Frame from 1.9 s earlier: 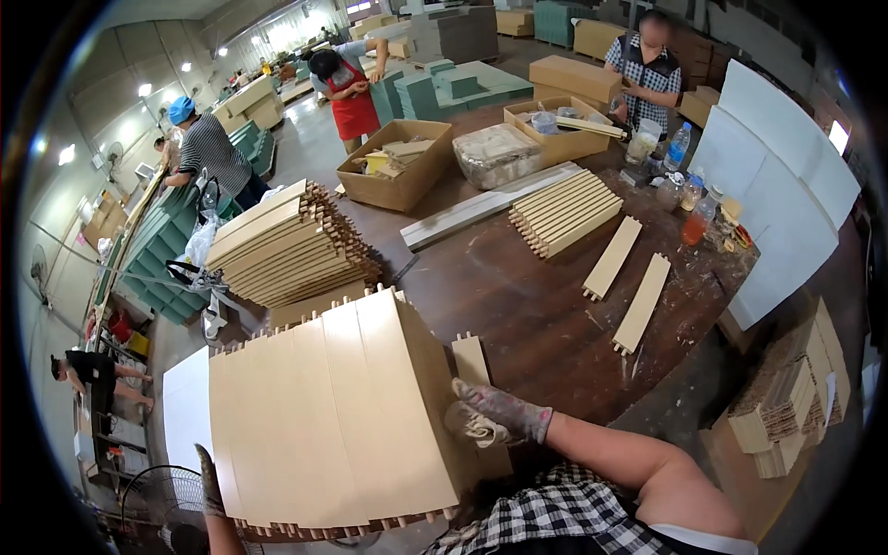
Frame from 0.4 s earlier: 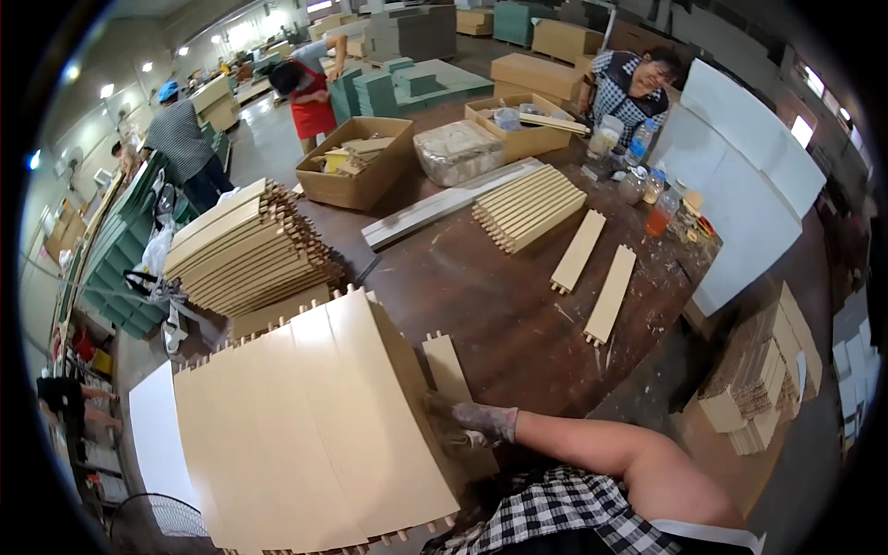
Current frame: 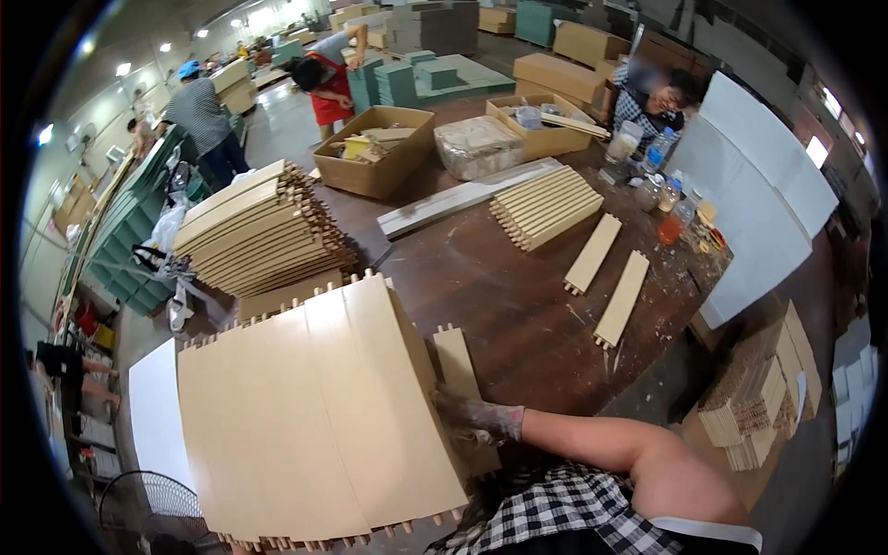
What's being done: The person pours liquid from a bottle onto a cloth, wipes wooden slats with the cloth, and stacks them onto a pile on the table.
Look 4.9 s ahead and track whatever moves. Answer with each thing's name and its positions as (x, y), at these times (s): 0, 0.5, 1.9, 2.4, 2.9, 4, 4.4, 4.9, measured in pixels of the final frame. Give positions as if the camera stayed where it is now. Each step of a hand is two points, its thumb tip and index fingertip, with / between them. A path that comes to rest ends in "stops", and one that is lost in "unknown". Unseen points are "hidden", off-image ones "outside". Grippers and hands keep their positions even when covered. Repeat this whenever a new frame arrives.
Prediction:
crumpled white cloth: (472, 433) (541, 401) (664, 290) (701, 266) (710, 239) (685, 291) (681, 299) (693, 301)
wooden slat with dowels: (622, 298) (622, 298) (622, 298) (612, 302) (647, 295) (629, 352) stops
wooden slat with dowels: (592, 254) (592, 254) (586, 254) (578, 266) stops
yellow-orange wax block: (706, 211) (706, 211) (706, 211) (706, 211) (702, 214) (664, 276) (661, 286) (673, 295)
left hand: (244, 497)/(240, 490) (280, 528)/(269, 525) (572, 301)/(562, 272) (605, 335)/(593, 300) (646, 334)/(630, 297) (621, 397)/(608, 349) (633, 393)/(606, 352) (632, 390)/(608, 349)
right hand: (443, 443)/(424, 400) (519, 375)/(500, 382) (660, 273)/(654, 273) (696, 247)/(697, 251) (704, 222)/(707, 210) (669, 289)/(653, 276) (669, 295)/(652, 282) (678, 299)/(660, 285)

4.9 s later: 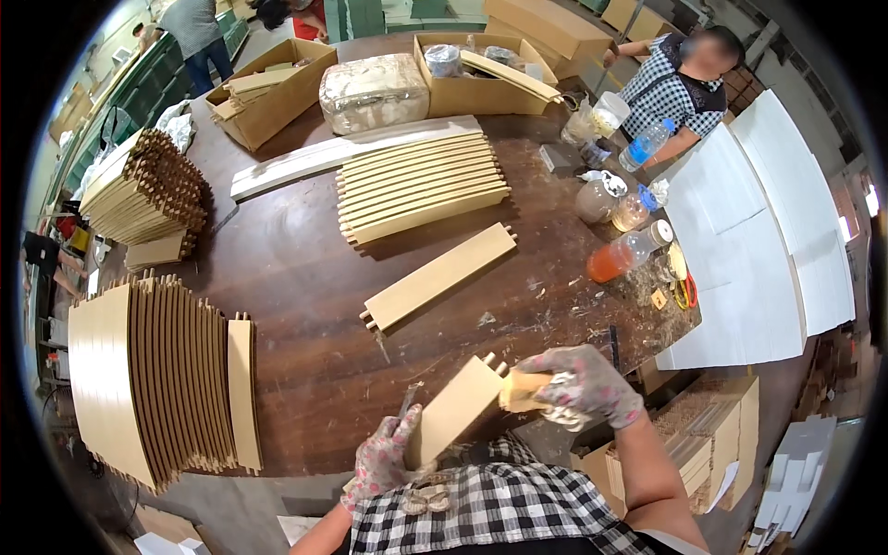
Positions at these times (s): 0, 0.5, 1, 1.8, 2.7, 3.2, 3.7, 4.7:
crumpled white cloth: (562, 407) (550, 394) (539, 396) (563, 364) (507, 379) (500, 359) (530, 346) (378, 397)
wooden slat with dowels: (438, 423) (442, 452) (448, 458) (424, 434) (459, 417) (462, 413) (454, 404) (371, 356)
yellow-orange wax block: (523, 390) (501, 397) (500, 411) (536, 332) (574, 322) stops
left hand: (433, 462)/(418, 404) (424, 484)/(426, 428) (431, 489)/(434, 436) (424, 471)/(410, 414) (473, 444)/(446, 394) (472, 440)/(451, 388) (465, 430)/(437, 384) (352, 342)/(342, 323)
right hand: (537, 394)/(526, 358) (532, 396)/(503, 371) (528, 407)/(497, 391) (545, 350)/(544, 318) (501, 380)/(503, 364) (495, 351)/(497, 345) (516, 342)/(521, 334) (378, 404)/(369, 389)

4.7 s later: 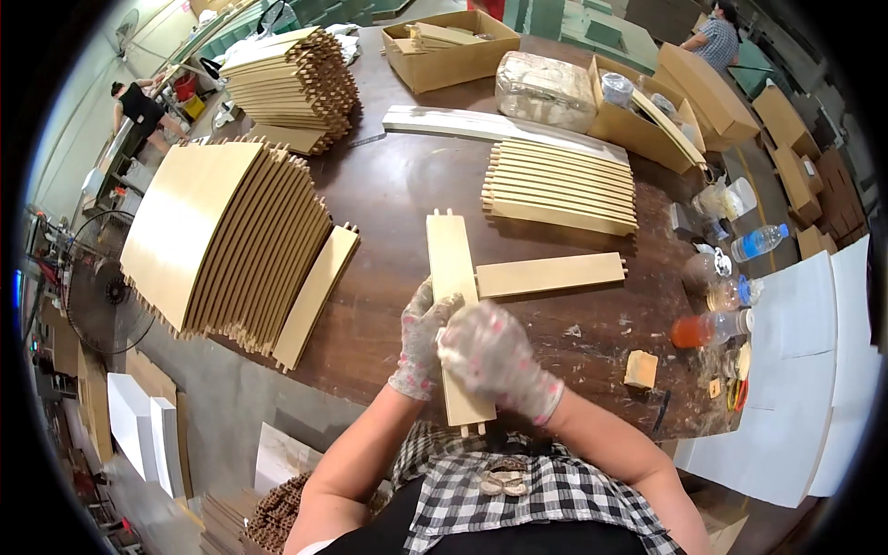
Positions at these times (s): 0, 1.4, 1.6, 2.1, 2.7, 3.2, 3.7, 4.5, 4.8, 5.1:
crumpled white cloth: (452, 352) hidden hidden hidden (624, 404) (602, 408) (589, 391) (658, 413) (733, 386) (729, 385)
wooden slat with dowels: (458, 316) (582, 320) (562, 311) (559, 297) (549, 283) (476, 296) (469, 322) (561, 362) (633, 371) (610, 362)
yellow-orange wax block: (641, 369) (584, 393) (560, 399) (578, 389) (612, 366) (586, 372) (569, 358) (673, 371) (746, 354) (745, 346)
left hand: (448, 296)/(445, 275) (479, 296)/(477, 276) (476, 292)/(464, 270) (477, 286)/(467, 264) (450, 273)/(476, 270) (414, 273)/(473, 260) (421, 311)/(470, 308) (452, 336)/(488, 356) (520, 360)/(524, 368) (522, 361)/(519, 361)
right hand: (449, 359)/(448, 342) (584, 421)/(592, 380) (567, 421)/(564, 395) (577, 411)/(580, 387) (605, 397)/(622, 360) (590, 401)/(601, 360) (574, 386)/(584, 341) (661, 380)/(680, 363) (741, 362)/(757, 354) (741, 360)/(753, 357)

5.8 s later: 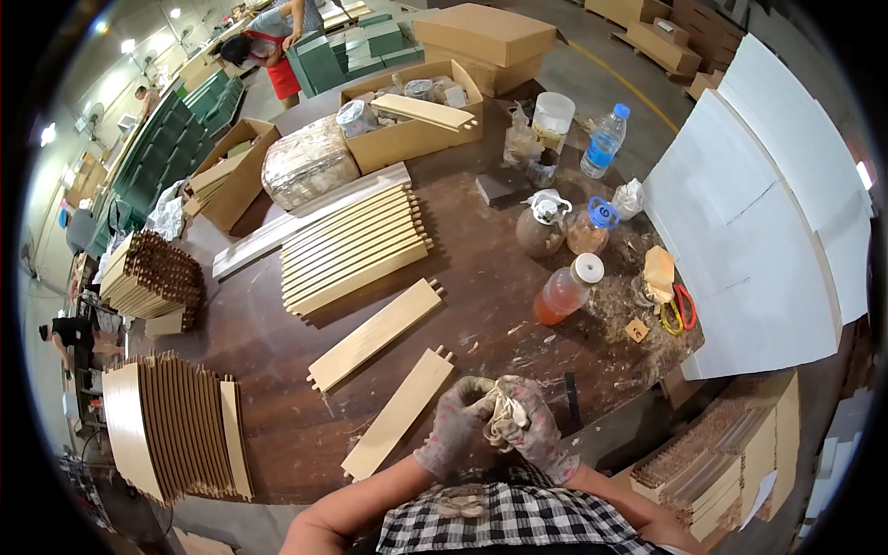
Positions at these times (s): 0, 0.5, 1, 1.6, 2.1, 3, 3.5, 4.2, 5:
crumpled white cloth: (502, 413) (627, 307) (605, 334) (618, 335) (512, 388) (455, 390) (453, 394) (432, 366) (405, 423)
white-capped bottle of orange liquid: (566, 290) (562, 292) (551, 310) (570, 306) (552, 292) stops
left hand: (499, 398)/(498, 392) (570, 319)/(547, 269) (517, 329)/(523, 286) (539, 312)/(546, 279) (437, 416)/(410, 372) (418, 452)/(395, 415) (416, 452)/(392, 415) (403, 458)/(376, 421) (395, 477)/(347, 442)
right hand: (512, 404)/(511, 389) (634, 288)/(636, 273) (607, 316)/(609, 306) (628, 317)/(629, 308) (515, 380)/(513, 364) (454, 379)/(447, 371) (453, 388)/(444, 381) (427, 386)/(425, 371) (392, 452)/(393, 448)

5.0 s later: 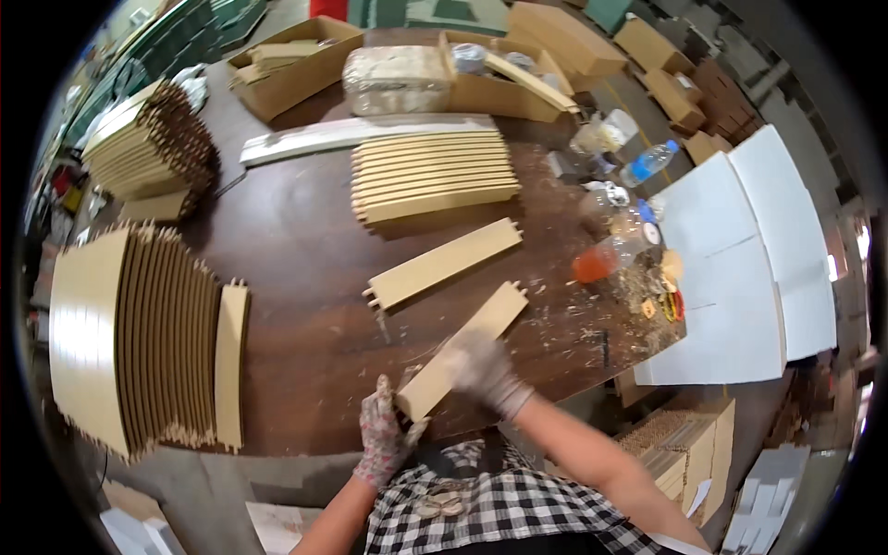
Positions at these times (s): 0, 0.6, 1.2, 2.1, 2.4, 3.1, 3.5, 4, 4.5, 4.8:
crumpled white cloth: (458, 358) (410, 399) (503, 313) (512, 336) (505, 344) (527, 300) (523, 281) (518, 234) (533, 238) (522, 231)
wooden slat with dowels: (459, 354) (456, 356) (470, 350) (272, 365) (265, 346) (221, 359) stops
wooden slat with dowels: (445, 262) (445, 262) (445, 262) (445, 262) (445, 262) (445, 262) (454, 267) (441, 216) stops
left hand: (426, 421)/(385, 376) (424, 419)/(386, 374) (467, 371)/(457, 329) (265, 381)/(231, 363) (290, 380)/(259, 362) (354, 328)/(321, 283) (395, 300)/(398, 258) (382, 238)/(348, 192) (376, 256)/(327, 198) (378, 251)/(339, 192)
right hand: (438, 389)/(438, 385) (419, 401)/(416, 390) (498, 315)/(497, 304) (506, 329)/(506, 321) (499, 335)/(500, 327) (524, 283)/(527, 266) (512, 267)/(516, 245) (512, 221)/(521, 201) (517, 229)/(531, 195) (508, 229)/(526, 181)

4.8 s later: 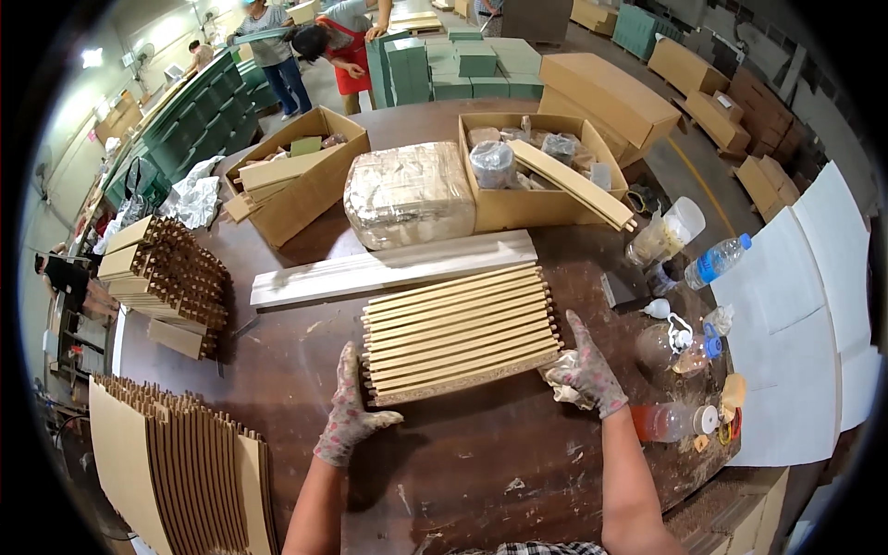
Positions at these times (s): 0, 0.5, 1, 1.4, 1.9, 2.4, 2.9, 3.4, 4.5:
crumpled white cloth: (565, 379) (559, 396) (594, 472) (605, 469) (458, 493) (407, 499) (543, 481) (582, 478) (564, 456)
wooden slat with dowels: (468, 377) (467, 397) (479, 487) (482, 487) (485, 487) (494, 484) (473, 482) (496, 475) (435, 523)
bunch of wooden slats: (465, 357) (466, 378) (478, 498) (483, 494) (487, 494) (495, 491) (475, 487) (491, 491) (491, 491)
left hand: (401, 418)/(355, 349) (415, 414)/(370, 365) (413, 503)/(387, 477) (417, 522)/(378, 471) (434, 512)/(406, 475) (433, 506)/(413, 475) (431, 505)/(405, 470) (461, 524)/(426, 476) (387, 527)/(440, 524)
right hand: (549, 377)/(572, 314) (539, 388)/(552, 324) (571, 462)/(567, 440) (602, 449)/(610, 438) (464, 499)/(452, 493) (422, 512)/(414, 505) (539, 481)/(541, 466) (588, 469)/(592, 455) (565, 447)/(569, 431)

